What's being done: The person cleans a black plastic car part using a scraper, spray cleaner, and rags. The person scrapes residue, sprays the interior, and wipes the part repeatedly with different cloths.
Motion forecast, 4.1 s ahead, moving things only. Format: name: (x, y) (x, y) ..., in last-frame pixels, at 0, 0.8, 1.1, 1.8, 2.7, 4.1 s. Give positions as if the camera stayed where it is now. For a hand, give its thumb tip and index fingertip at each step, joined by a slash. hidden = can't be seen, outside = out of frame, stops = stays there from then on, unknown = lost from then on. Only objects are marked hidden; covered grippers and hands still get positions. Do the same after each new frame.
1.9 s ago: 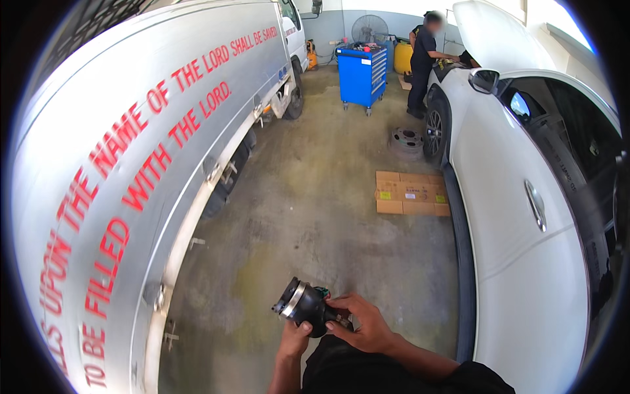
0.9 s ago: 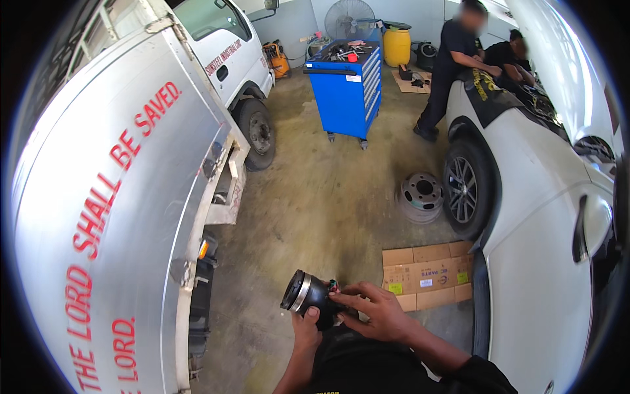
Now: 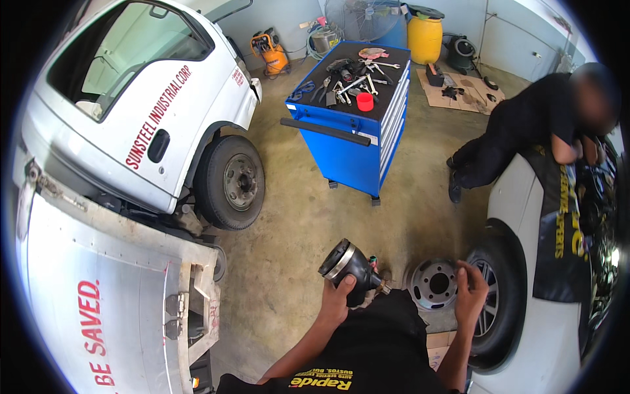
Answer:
black plastic intake elbow with metal clamp: (351, 272) (337, 106) (350, 94) (367, 82) (390, 86) (483, 151)
kitchen knife with dark handle: hidden hidden hidden hidden (444, 79) (535, 188)
small beige, pink and green rag: (373, 264) (352, 101) (362, 90) (385, 81) (403, 93) (487, 174)
left hand: (352, 277)/(350, 258) (338, 99)/(334, 108) (350, 83)/(346, 102) (365, 72)/(366, 90) (387, 75)/(397, 94) (486, 140)/(483, 158)
right hand: (459, 271)/(458, 266) (384, 65)/(378, 63) (378, 68)/(368, 67) (382, 46)/(378, 45) (422, 83)/(428, 82) (512, 172)/(518, 173)

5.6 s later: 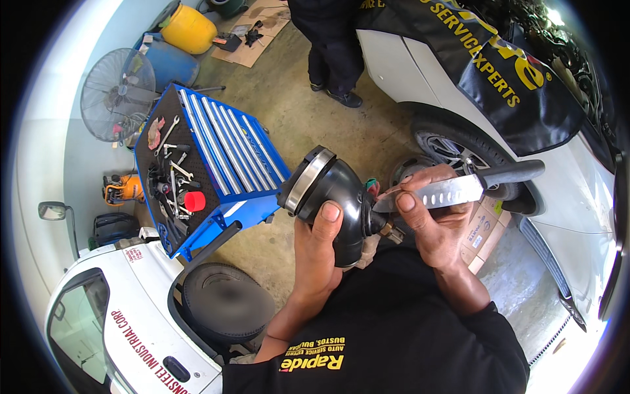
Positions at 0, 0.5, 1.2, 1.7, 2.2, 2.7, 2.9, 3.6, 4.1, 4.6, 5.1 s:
kitchen knife with dark handle: (461, 189) (454, 176) (451, 180) (456, 186) (456, 192) (458, 200) (459, 208) (456, 198) (465, 204) (463, 203) (468, 209)
left hand: (331, 202)/(345, 184) (316, 201)/(343, 184) (314, 201)/(342, 183) (324, 202)/(344, 184) (323, 204)/(341, 188) (304, 205)/(340, 187) (303, 208)/(339, 188) (323, 211)/(333, 192) (329, 213)/(339, 193) (312, 216)/(339, 197) (331, 208)/(343, 191)
right hand: (399, 198)/(409, 185) (394, 197)/(400, 183) (393, 209)/(399, 196) (397, 212)/(403, 199) (396, 214)/(401, 200) (396, 212)/(405, 201) (398, 214)/(409, 205) (392, 206)/(402, 193) (393, 210)/(403, 199) (393, 214)/(403, 202) (392, 225)/(400, 210)

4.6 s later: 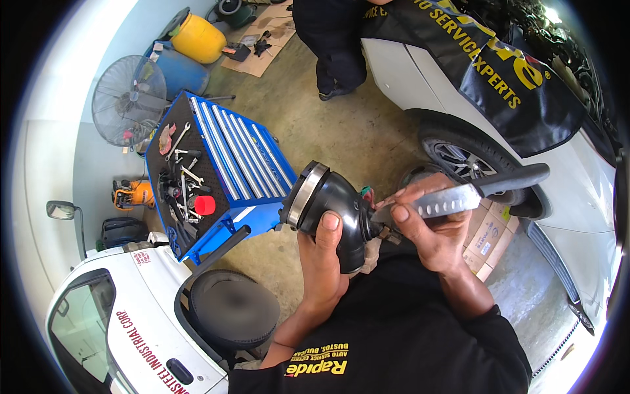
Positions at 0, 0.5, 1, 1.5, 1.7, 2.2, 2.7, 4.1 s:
kitchen knife with dark handle: (462, 197) (467, 203) (466, 209) (465, 213) (466, 214) (466, 222) (466, 215) (471, 198)
small beige, pink and green rag: (371, 252) (373, 250) (370, 253) (372, 258) (375, 258) (378, 257) (380, 260) (386, 254)
left hand: (318, 213)/(344, 197) (335, 204)/(348, 191) (328, 203)/(346, 187) (319, 211)/(346, 191) (318, 210)/(347, 189) (319, 208)/(347, 188) (323, 209)/(346, 189) (334, 193)/(349, 183)
right hand: (395, 210)/(404, 199) (394, 221)/(401, 206) (394, 220)/(398, 213) (397, 220)/(402, 210) (399, 220)/(407, 211) (398, 218)/(405, 209) (398, 221)/(403, 213) (402, 208)/(404, 201)

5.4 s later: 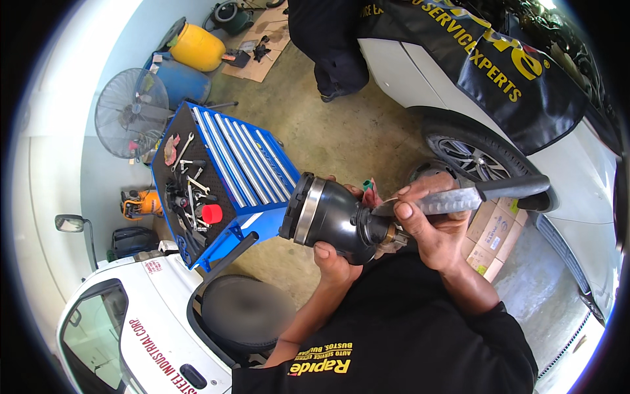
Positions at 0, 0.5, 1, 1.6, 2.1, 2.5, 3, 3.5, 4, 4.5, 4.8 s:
black plastic intake elbow with metal clamp: (333, 218) (329, 224) (325, 226) (319, 231) (315, 237) (283, 240) (245, 214) (215, 229) (226, 245) (261, 330) (279, 359)
kitchen knife with dark handle: (462, 198) (455, 201) (449, 198) (447, 202) (446, 211) (411, 192) (346, 149) (228, 147) (208, 145) (222, 251) (249, 303)
small beige, pink and green rag: (371, 195) (365, 197) (360, 199) (352, 203) (349, 205) (306, 203) (276, 184) (222, 192) (217, 207) (241, 296) (260, 332)
left hand: (311, 251)/(331, 177) (309, 263)/(321, 181) (305, 267)/(315, 182) (298, 286)/(306, 189) (292, 290)/(295, 190) (270, 278)/(263, 200) (256, 235)/(246, 183) (223, 227)/(214, 204) (228, 223)/(219, 239) (264, 324)/(247, 315) (285, 360)/(261, 342)
right hand: (397, 209)/(407, 196) (390, 217)/(401, 204) (385, 210)/(394, 198) (379, 221)/(388, 206) (377, 225)/(387, 211) (336, 218)/(342, 206) (277, 192)/(277, 179) (223, 189)/(220, 177) (219, 193)/(210, 190) (247, 293)/(236, 288) (265, 333)/(257, 327)

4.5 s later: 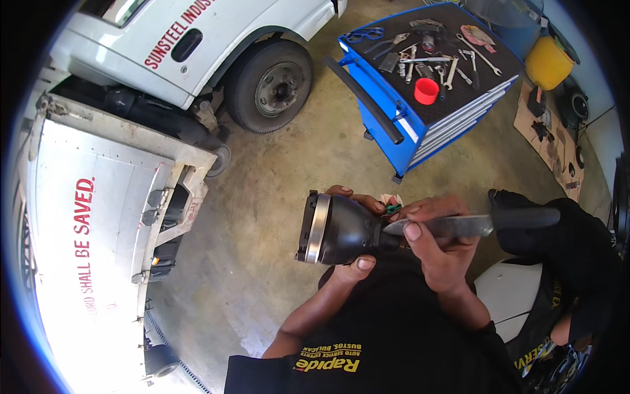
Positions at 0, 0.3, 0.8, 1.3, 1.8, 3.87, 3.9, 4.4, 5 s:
black plastic intake elbow with metal clamp: (341, 230) (285, 236) (281, 232) (277, 236) (283, 232) (298, 234) (298, 234) (302, 231) (307, 240)
kitchen knife with dark handle: (472, 225) (403, 248) (387, 264) (377, 273) (388, 265) (403, 270) (405, 270) (403, 301) (391, 326)
small beige, pink and green rag: (391, 205) (330, 217) (323, 222) (319, 226) (328, 225) (345, 229) (346, 227) (351, 230) (358, 242)
left hand: (372, 264)/(343, 183) (304, 268)/(295, 192) (290, 267)/(299, 191) (289, 274)/(295, 194) (296, 271)/(304, 191) (314, 272)/(317, 193) (313, 273)/(317, 193) (320, 269)/(320, 193) (323, 281)/(327, 204)
right hand: (406, 229)/(413, 213) (340, 239)/(348, 229) (333, 242)/(344, 235) (327, 249)/(339, 240) (335, 247)/(345, 236) (350, 250)/(359, 244) (351, 249)/(359, 243) (343, 269)/(352, 264) (333, 292)/(349, 288)

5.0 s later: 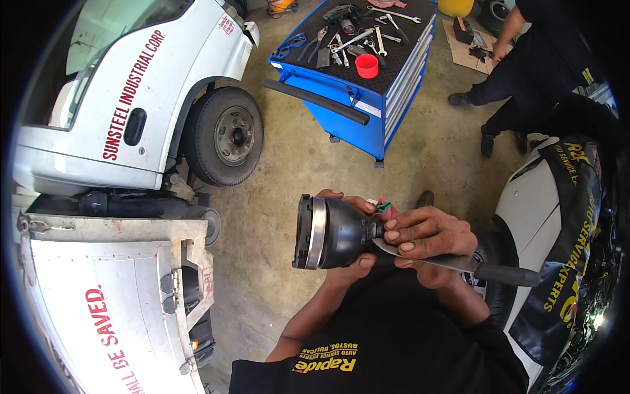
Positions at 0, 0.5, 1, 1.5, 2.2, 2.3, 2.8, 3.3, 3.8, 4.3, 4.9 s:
black plastic intake elbow with metal clamp: (336, 232) (335, 229) (333, 227) (334, 227) (341, 232) (340, 234) (340, 230) (339, 231) (342, 236) (345, 246) (341, 241)
kitchen knife with dark handle: (459, 263) (459, 256) (457, 249) (458, 218) (469, 229) (470, 236) (468, 236) (466, 249) (467, 257) (459, 263) (458, 267)
left hand: (372, 261)/(336, 192) (372, 258)/(339, 190) (371, 259)/(339, 187) (372, 256)/(339, 186) (382, 258)/(342, 191) (382, 259)/(341, 192) (383, 256)/(340, 189) (380, 256)/(341, 191) (383, 264)/(345, 194) (388, 272)/(340, 198) (383, 267)/(336, 196)
right hand: (387, 266)/(401, 251) (389, 258)/(401, 245) (390, 255)/(400, 241) (397, 235)/(402, 223) (405, 242)/(410, 225) (404, 246)/(410, 229) (399, 246)/(408, 229) (395, 255)/(407, 239) (400, 260)/(410, 245) (395, 255)/(407, 245) (391, 257)/(405, 249)

